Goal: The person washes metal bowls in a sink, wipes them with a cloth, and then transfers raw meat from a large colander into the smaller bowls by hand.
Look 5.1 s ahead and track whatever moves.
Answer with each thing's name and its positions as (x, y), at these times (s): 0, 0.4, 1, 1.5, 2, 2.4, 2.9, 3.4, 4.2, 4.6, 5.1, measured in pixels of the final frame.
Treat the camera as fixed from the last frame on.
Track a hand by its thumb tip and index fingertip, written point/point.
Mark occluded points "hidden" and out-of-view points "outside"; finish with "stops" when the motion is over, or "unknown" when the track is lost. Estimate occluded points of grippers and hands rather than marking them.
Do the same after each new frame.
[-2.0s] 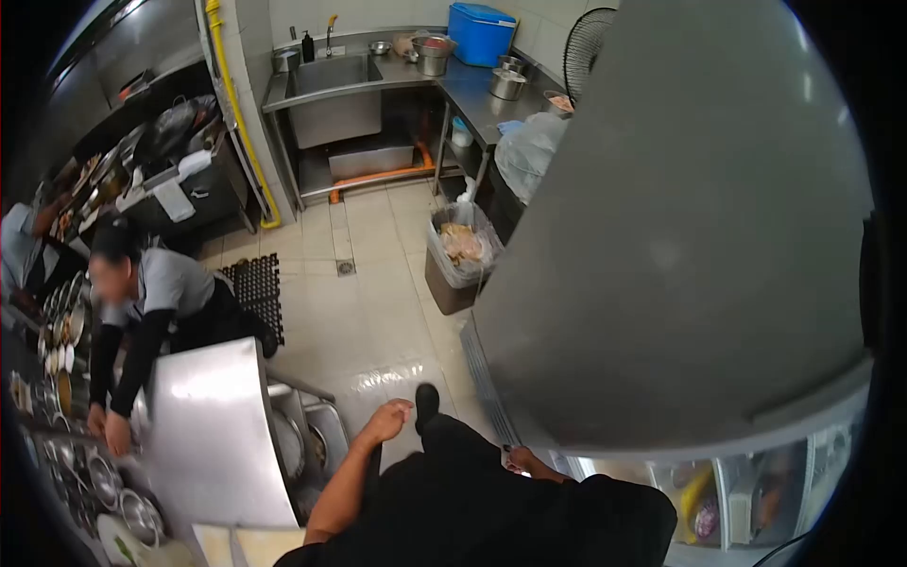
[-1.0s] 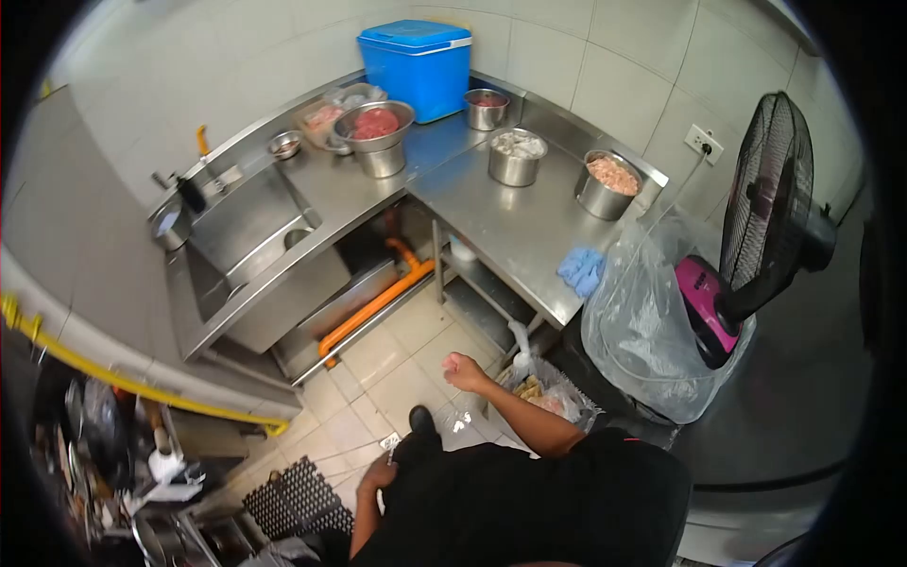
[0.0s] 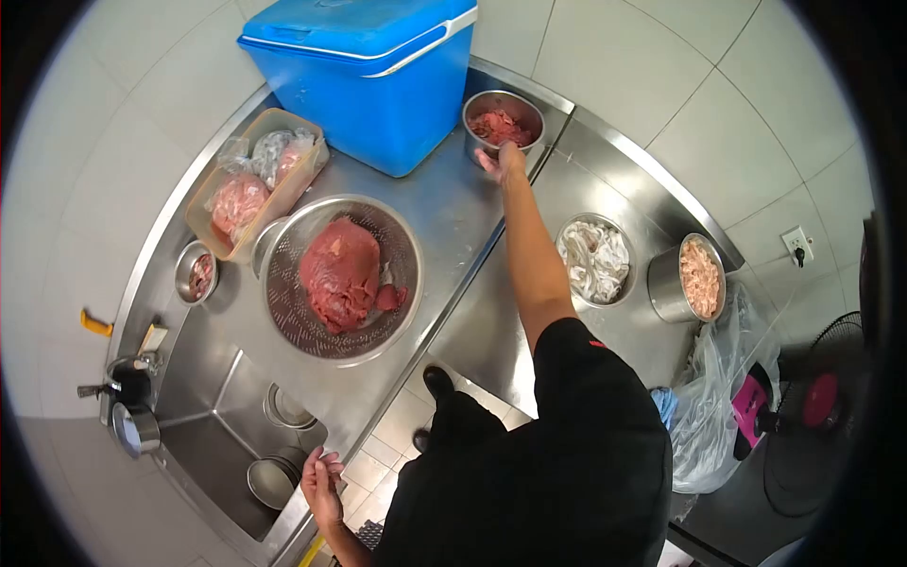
small steel pot of red meat: (502, 128) (492, 161) (469, 167) stops
small empty steel pot: (293, 404) (293, 404) (293, 404) (293, 404) (293, 404) (293, 404) (293, 404) (293, 404) (293, 404) (275, 396) (229, 415)
deep steel pot: (275, 405) (275, 405) (275, 405) (275, 405) (275, 405) (275, 405) (275, 405) (275, 405) (275, 405) (275, 405) (293, 403)
heap of sliced raw red meat: (342, 274) (342, 274) (342, 274) (342, 274) (320, 284) (333, 277) (325, 287) (318, 300) stops
left hand: (317, 461)/(320, 448) (310, 409)/(311, 398) (261, 437)/(250, 424) (227, 452)/(227, 440) (225, 498)/(226, 491) (227, 489)/(228, 481) (240, 476)/(242, 467) (250, 436)/(249, 420) (270, 432)/(272, 426) (268, 409)/(268, 411) (232, 428)/(232, 432)
right hand: (501, 147)/(493, 142) (492, 197)/(500, 178) (506, 201)/(501, 208) (333, 280)/(339, 241) (317, 315)/(280, 285) (329, 295)/(300, 274) (324, 283)/(312, 247) (330, 312)/(308, 288) (265, 420)/(264, 414) (283, 435)/(281, 430) (311, 431)/(313, 427)

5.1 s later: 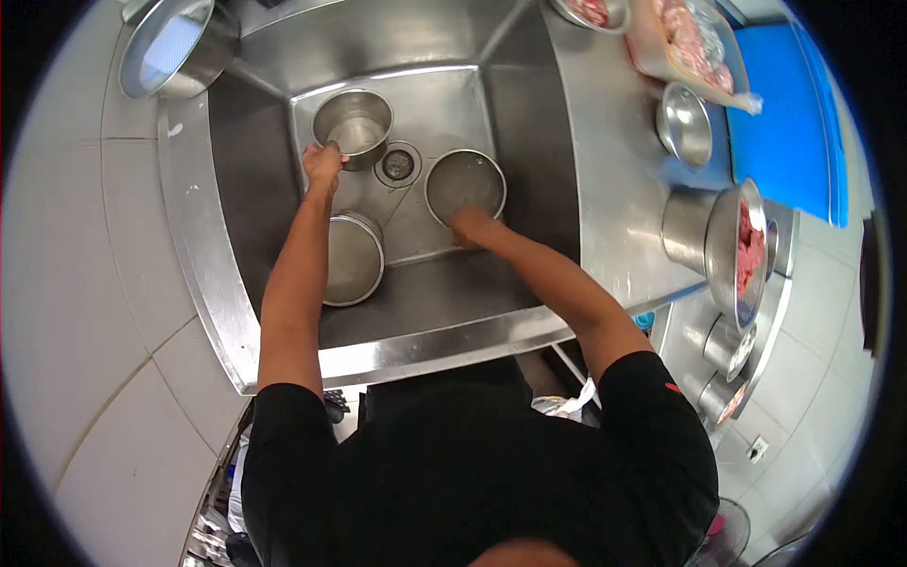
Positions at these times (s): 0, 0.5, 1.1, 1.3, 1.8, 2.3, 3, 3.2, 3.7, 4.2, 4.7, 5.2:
small empty steel pot: (353, 126) (342, 132) stops
deep steel pot: (465, 189) (458, 174) (454, 212) (386, 180) (237, 185) (166, 215) (176, 168) (167, 169) (180, 173) (166, 202) (269, 260) (288, 429)
blue and green sponge: (173, 44) (173, 44) (173, 44) (173, 44) (173, 44) (144, 18) (186, 244) (189, 224) (198, 174) (200, 228) (325, 266) (325, 420)
shallow steel bowl for meat scraps: (590, 10) (590, 10) (590, 10) (590, 10) (590, 10) (590, 10) (590, 10) (590, 10) (590, 10) (590, 10) outside outside
left hand: (335, 144)/(329, 149) (327, 162)/(331, 175) (341, 154)/(347, 158) (327, 139)/(337, 173) (194, 240)/(186, 240) (157, 260)/(154, 267) (119, 170)/(140, 137) (120, 159)/(141, 127) (126, 109)/(149, 115) (145, 265)/(135, 255) (231, 324)/(231, 325) (290, 470)/(280, 464)
right hand: (458, 236)/(459, 231) (455, 204)/(460, 203) (464, 150)/(470, 159) (399, 152)/(408, 162) (155, 63)/(159, 28) (147, 46)/outside (172, 230)/(163, 220) (188, 174)/(187, 161) (201, 208)/(178, 193) (195, 230)/(189, 199) (601, 24)/(582, 33) (568, 33)/(566, 43)

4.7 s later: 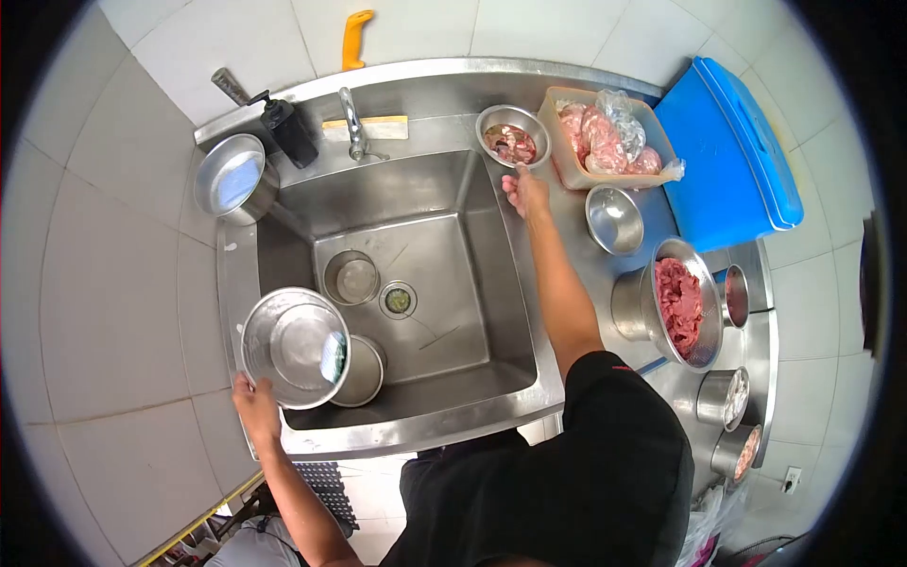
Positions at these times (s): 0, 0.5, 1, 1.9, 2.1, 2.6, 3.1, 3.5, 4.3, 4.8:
deep steel pot: (295, 347) (290, 478) outside outside outside outside outside outside outside (535, 555)
blue and green sponge: (333, 356) (322, 474) (395, 553) outside outside outside outside outside outside (533, 549)
shallow steel bowl for meat scraps: (512, 137) (484, 148) (319, 439) (379, 549) (375, 536) (385, 531) (396, 549) (400, 559) outside outside
left hand: (262, 383)/(261, 384) (285, 512)/(277, 504) outside outside outside outside outside outside outside (553, 546)/(552, 547)
right hand: (522, 161)/(512, 173) (499, 177)/(499, 185) (357, 458)/(366, 460) (392, 540)/(397, 539) (390, 530)/(394, 529) (396, 523)/(401, 522) (400, 541)/(405, 540) (401, 551)/(404, 550) (396, 562)/(396, 556) outside

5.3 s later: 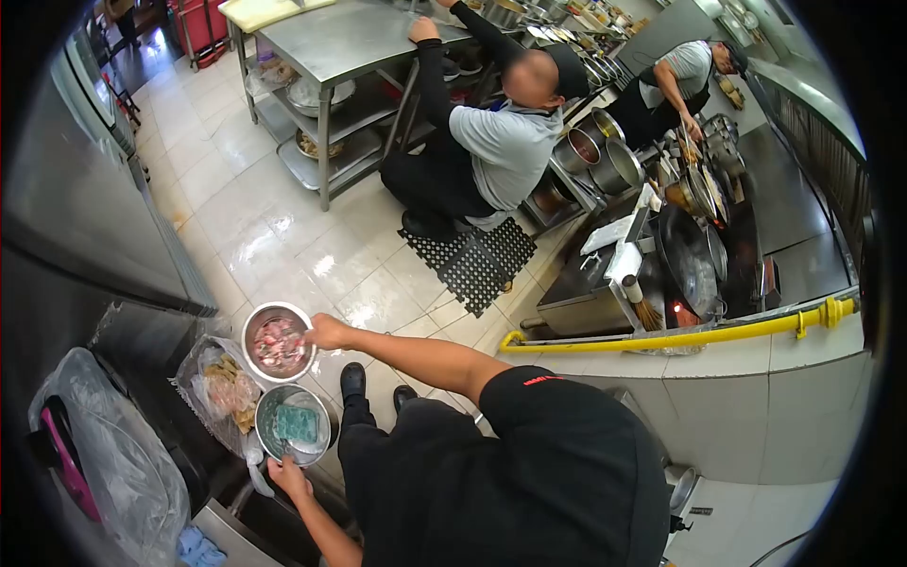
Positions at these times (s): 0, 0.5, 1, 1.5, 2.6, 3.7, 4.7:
deep steel pot: (295, 424) (309, 397) (302, 417) (305, 461) (285, 464) (479, 353) (600, 394)
blue and green sponge: (296, 424) (310, 395) (300, 414) (301, 463) (281, 466) (480, 355) (605, 382)
shallow steel bowl for meat scraps: (279, 342) (374, 300) (333, 307) (221, 368) (209, 359) (645, 469) (582, 489)
left hand: (288, 455)/(283, 451) (294, 429)/(291, 423) (295, 445)/(286, 431) (311, 490)/(310, 491) (295, 496)/(288, 492) (456, 342)/(461, 335) (597, 366)/(603, 362)
right hand: (308, 337)/(310, 336) (400, 307)/(400, 312) (351, 317)/(364, 315) (235, 356)/(238, 350) (226, 352)/(235, 354) (650, 501)/(638, 501) (635, 497)/(634, 496)

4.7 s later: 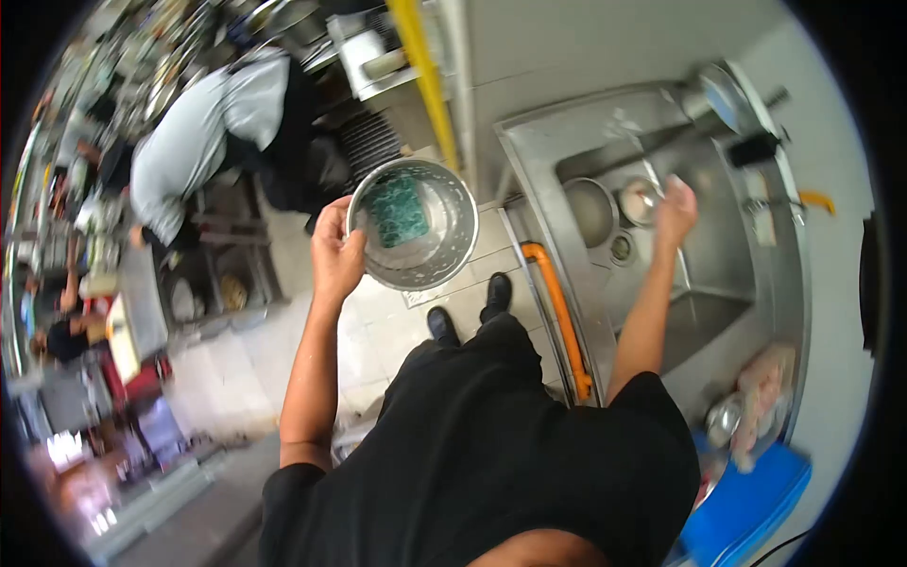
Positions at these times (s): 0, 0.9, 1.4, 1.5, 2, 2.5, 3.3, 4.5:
deep steel pot: (412, 224) (671, 132) (620, 115) (633, 113) (648, 118) (678, 106) (668, 117) (680, 187)
blue and green sponge: (398, 211) hidden hidden hidden hidden hidden hidden (696, 187)
left hand: (359, 230)/(363, 216) (665, 115)/(653, 107) (598, 219)/(617, 195) (616, 174)/(636, 138) (665, 123)/(672, 112) (662, 117)/(672, 107) (679, 110)/(674, 103) (690, 181)/(698, 138)
right hand: (672, 188)/(672, 185) (625, 123)/(625, 117) (617, 132)/(611, 124) (628, 117)/(620, 111) (671, 125)/(650, 107) (623, 138)/(626, 132) (646, 110)/(637, 96) (691, 204)/(689, 175)

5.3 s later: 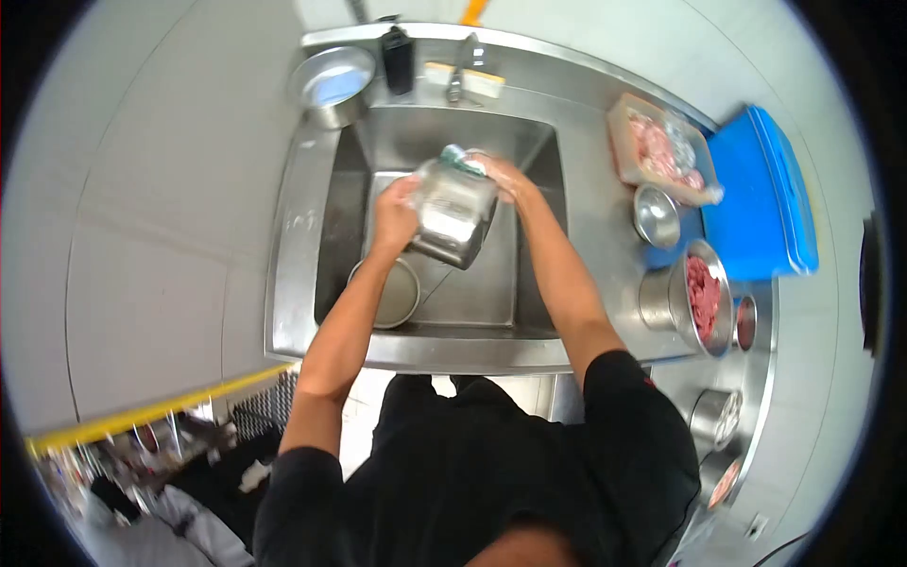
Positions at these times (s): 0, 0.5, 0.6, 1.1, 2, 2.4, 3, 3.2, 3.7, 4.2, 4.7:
deep steel pot: (452, 213) (434, 188) (433, 189) (407, 196) (392, 208) (432, 173) (475, 165) (477, 163) (473, 157) (448, 164) (453, 169)
blue and green sponge: (462, 159) (446, 190) (434, 184) (454, 187) (327, 87) stops
left hand: (406, 192)/(414, 182) (404, 177)/(414, 194) (406, 177)/(411, 192) (383, 187)/(387, 200) (381, 199)/(387, 208) (419, 168)/(425, 166) (455, 142)/(456, 148) (459, 131)/(461, 142) (440, 137)/(450, 153) (402, 175)/(431, 169) (435, 183)/(457, 186)
right hand: (466, 164)/(457, 165) (444, 209)/(474, 181) (439, 209)/(461, 178) (441, 179)/(444, 177) (483, 105)/(475, 105) (450, 103)/(444, 110) (460, 139)/(459, 135) (462, 135)/(468, 136) (454, 131)/(466, 127) (440, 123)/(453, 122) (455, 152)/(456, 151)

